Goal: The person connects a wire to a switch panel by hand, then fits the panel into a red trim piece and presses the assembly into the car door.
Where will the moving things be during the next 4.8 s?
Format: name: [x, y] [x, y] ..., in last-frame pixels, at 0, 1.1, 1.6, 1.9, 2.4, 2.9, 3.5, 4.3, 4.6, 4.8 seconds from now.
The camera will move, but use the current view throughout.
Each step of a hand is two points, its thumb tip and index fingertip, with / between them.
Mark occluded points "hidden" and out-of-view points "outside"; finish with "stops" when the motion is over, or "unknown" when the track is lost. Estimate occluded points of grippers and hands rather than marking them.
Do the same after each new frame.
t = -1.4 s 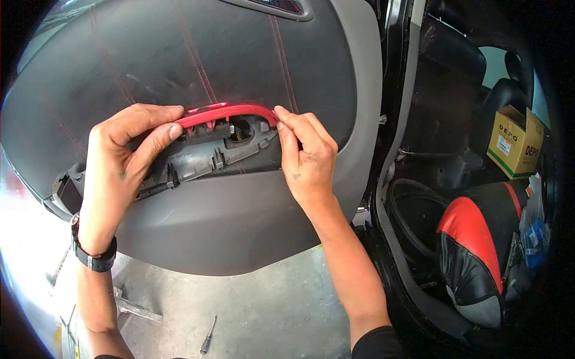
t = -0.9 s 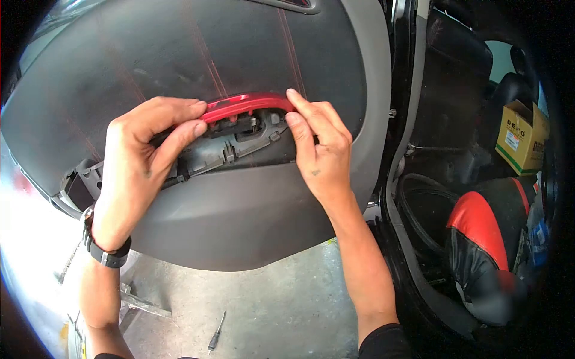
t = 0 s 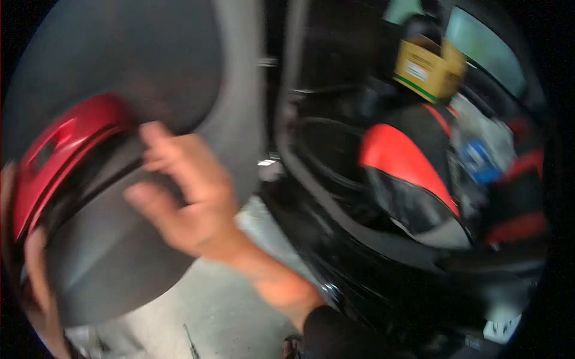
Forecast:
red switch panel trim piece: [59, 148] [32, 151] [19, 169] [22, 170] [34, 146] [56, 135] [60, 131] [54, 132] [46, 137] [43, 137]
right hand: [133, 196]/[153, 122] [108, 107]/[105, 80] [75, 134]/[58, 104] [79, 136]/[62, 106] [135, 96]/[138, 67] [101, 131]/[114, 96] [95, 131]/[117, 92] [103, 119]/[106, 94] [103, 125]/[80, 96] [100, 123]/[81, 97]

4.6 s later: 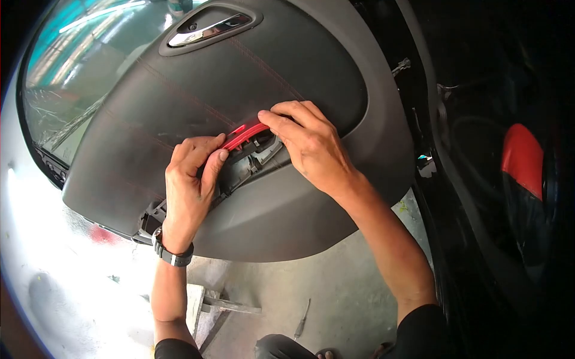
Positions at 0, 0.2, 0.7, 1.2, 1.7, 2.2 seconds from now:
left hand: [225, 151]/[222, 138] [224, 150]/[222, 137] [237, 166]/[227, 130] [260, 179]/[229, 129] [260, 166]/[231, 130] [260, 177]/[231, 125]
right hand: [282, 129]/[264, 114] [280, 129]/[265, 115] [268, 147]/[261, 119] [274, 158]/[254, 118] [271, 155]/[260, 126] [277, 158]/[255, 120]

